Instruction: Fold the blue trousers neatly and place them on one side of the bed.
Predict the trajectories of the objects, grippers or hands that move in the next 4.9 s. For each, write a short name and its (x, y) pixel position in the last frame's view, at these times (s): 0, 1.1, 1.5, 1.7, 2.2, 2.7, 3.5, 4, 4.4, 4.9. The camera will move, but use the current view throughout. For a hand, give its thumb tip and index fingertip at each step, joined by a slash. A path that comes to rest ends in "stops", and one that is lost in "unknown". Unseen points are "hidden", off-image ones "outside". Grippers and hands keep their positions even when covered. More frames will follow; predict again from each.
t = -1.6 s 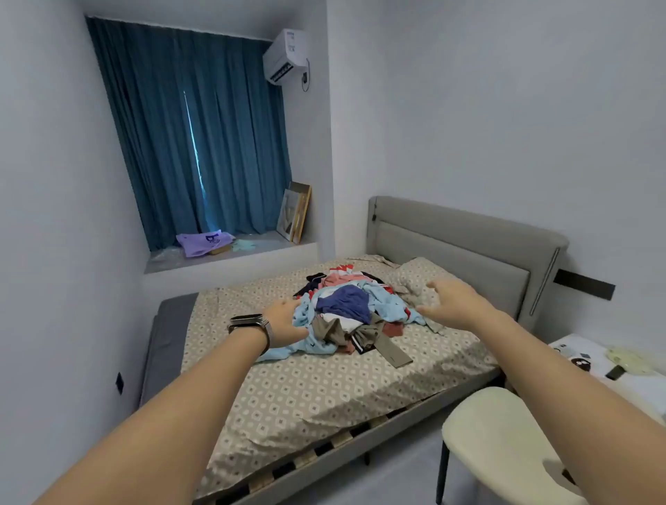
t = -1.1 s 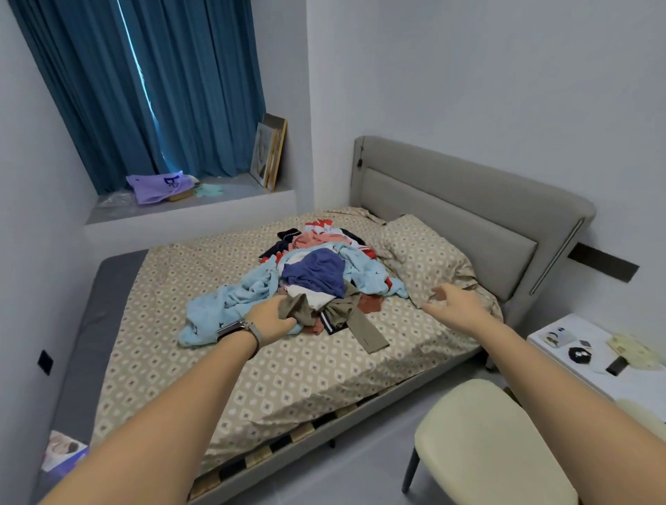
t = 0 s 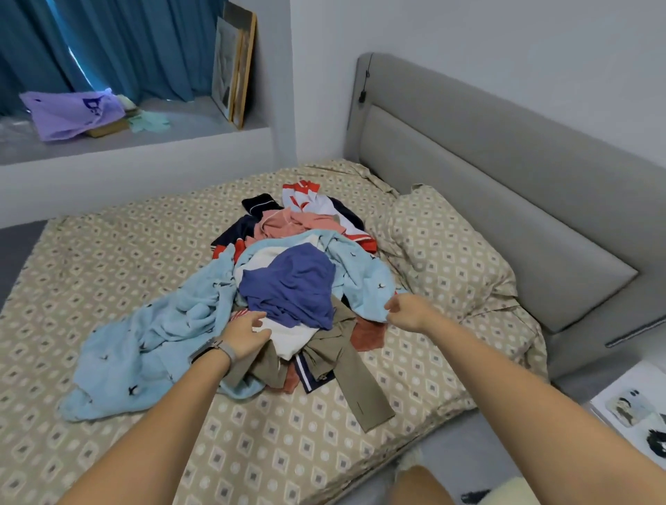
blue trousers: (291, 285) (291, 285) (299, 291) (312, 299) (384, 324) (398, 332) (449, 366) (357, 319) (339, 321) (341, 330)
left hand: (268, 332)/(263, 315) (316, 313)/(306, 319) (335, 321)/(312, 317) (360, 328)/(333, 314) (408, 310)/(408, 319) (431, 336)/(422, 326) (475, 391)/(433, 354) (306, 267)/(302, 264) (286, 272)/(282, 272) (294, 291)/(281, 284)
right hand: (392, 317)/(392, 311) (313, 302)/(320, 293) (321, 307)/(321, 303) (345, 313)/(348, 312) (401, 317)/(393, 288) (468, 348)/(437, 333) (581, 264)/(558, 261) (387, 244)/(374, 234) (345, 267)/(341, 246) (345, 271)/(342, 257)

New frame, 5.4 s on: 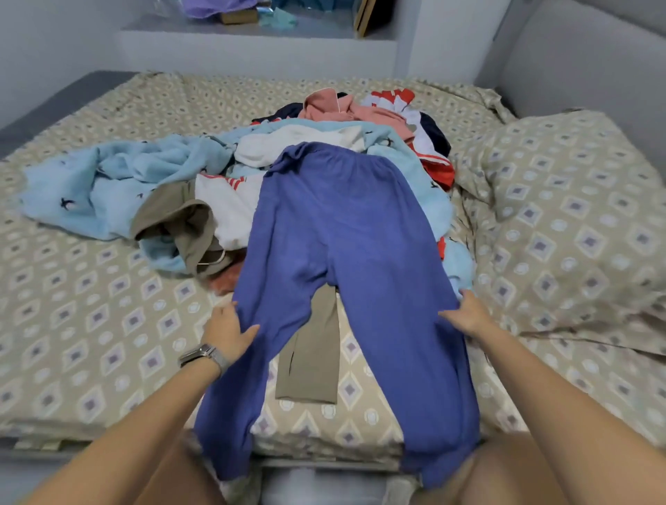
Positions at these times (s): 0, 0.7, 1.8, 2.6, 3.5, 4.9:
blue trousers: (341, 269) (335, 279) (309, 293) (279, 325) (297, 290) (294, 265)
left hand: (255, 329)/(233, 310) (220, 421)/(210, 437) (220, 441)/(228, 445) (193, 431)/(221, 426) (195, 347)/(193, 363) (196, 264)/(205, 268)
right hand: (439, 315)/(450, 299) (444, 398)/(443, 410) (304, 439)/(319, 435) (213, 448)/(199, 460) (338, 261)/(327, 251) (271, 156)/(271, 154)

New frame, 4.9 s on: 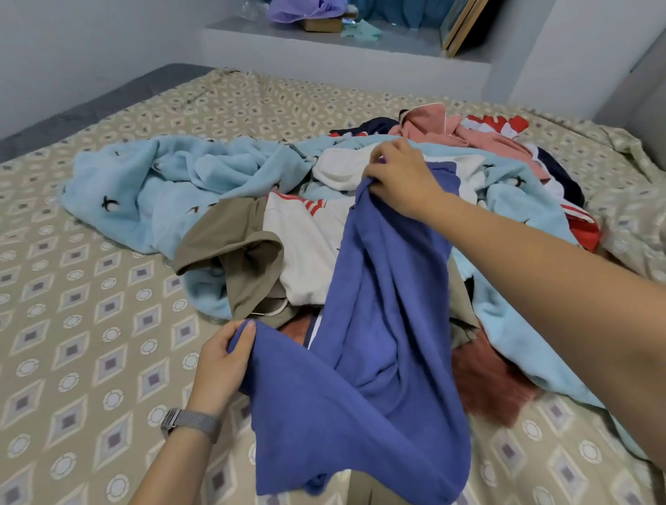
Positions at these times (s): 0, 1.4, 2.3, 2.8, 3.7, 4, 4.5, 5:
blue trousers: (385, 344) (383, 364) outside outside outside outside outside outside
left hand: (251, 320)/(261, 327) (271, 352)/(277, 354) (169, 388)/(166, 388) (226, 371)/(218, 375) outside/(492, 484) outside/(493, 490) (505, 477)/(486, 467) (500, 425)/(500, 425)
right hand: (374, 182)/(371, 179) (469, 221)/(455, 210) outside outside outside outside outside outside

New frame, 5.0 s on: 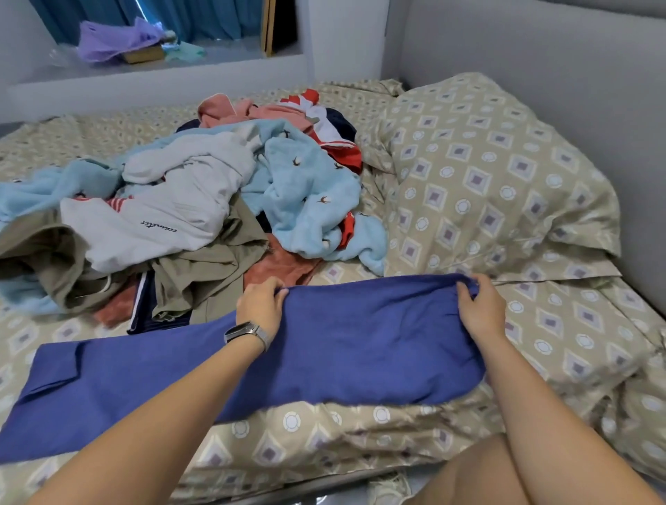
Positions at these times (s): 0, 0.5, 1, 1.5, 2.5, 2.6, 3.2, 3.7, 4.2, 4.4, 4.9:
blue trousers: (281, 354) (258, 360) (256, 359) (251, 359) (196, 378) (184, 379) (187, 376) (199, 373) (206, 373) (215, 369) (243, 362)
left hand: (277, 289)/(281, 291) (391, 406)/(401, 370) (387, 379)/(385, 384) (218, 369)/(211, 344) (111, 403)/(108, 377) (104, 400)/(100, 374) (52, 396)/(14, 408) (71, 378)/(66, 392) (198, 338)/(166, 358) (253, 362)/(242, 362) (259, 357)/(266, 359)
right hand: (460, 284)/(465, 282) (441, 317)/(488, 320) (467, 350)/(480, 323) (452, 342)/(479, 319) (249, 308)/(270, 291) (224, 334)/(233, 324) (150, 381)/(181, 377) (188, 393)/(202, 345) (221, 322)/(211, 328) (241, 302)/(231, 317) (276, 326)/(285, 320)

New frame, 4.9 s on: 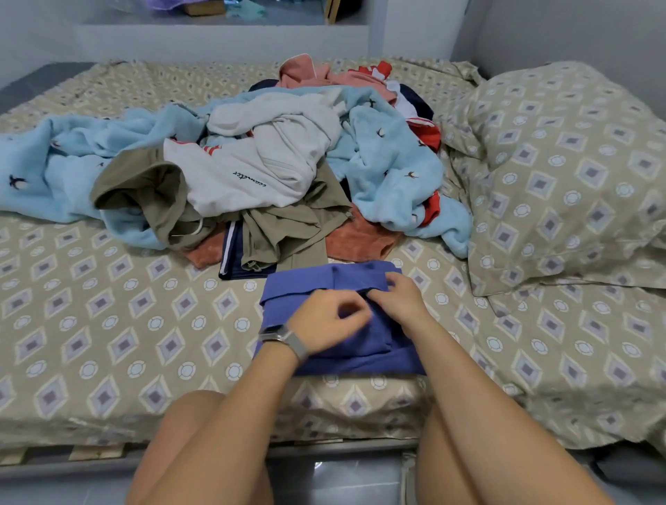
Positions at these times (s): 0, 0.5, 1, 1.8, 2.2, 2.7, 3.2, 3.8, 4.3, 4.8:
blue trousers: (338, 318) (331, 321) (335, 320) (340, 322) (332, 324) (334, 320) (337, 323) (337, 329) (334, 324) (332, 337)
left hand: (366, 314)/(368, 318) (269, 277)/(276, 282) (291, 255)/(292, 259) (259, 339)/(264, 324) (260, 367)/(254, 356) (263, 379)/(236, 355) (323, 332)/(325, 307) (271, 296)/(279, 288) (257, 269)/(268, 275) (322, 304)/(318, 284)
right hand: (366, 290)/(371, 286) (376, 263)/(380, 280) (356, 296)/(384, 314) (389, 347)/(388, 290) (366, 325)/(360, 297) (349, 338)/(329, 334) (349, 336)/(358, 311) (267, 412)/(265, 366) (294, 364)/(279, 352) (320, 314)/(334, 273)

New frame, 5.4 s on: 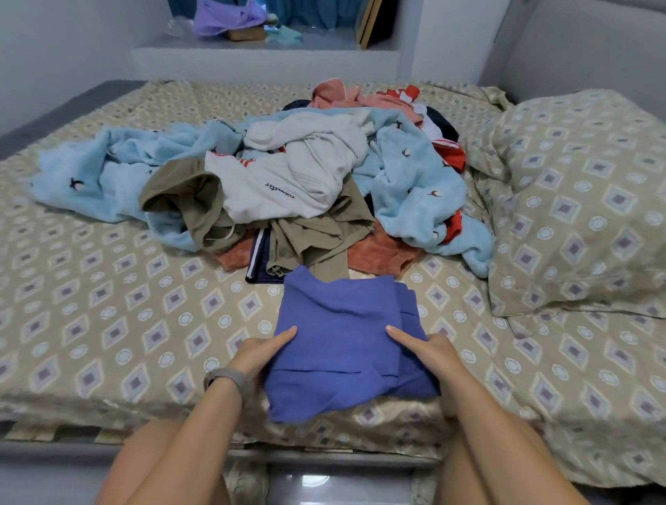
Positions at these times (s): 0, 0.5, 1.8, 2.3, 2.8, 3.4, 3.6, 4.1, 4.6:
blue trousers: (346, 342) (346, 338) outside outside outside outside outside outside hidden
left hand: (304, 329)/(295, 349) (316, 317)/(313, 317) outside outside outside outside outside outside (181, 162)/(192, 152)
right hand: (384, 330)/(395, 344) (378, 318)/(381, 315) outside outside outside outside outside (56, 174)/(64, 167) (289, 172)/(297, 161)

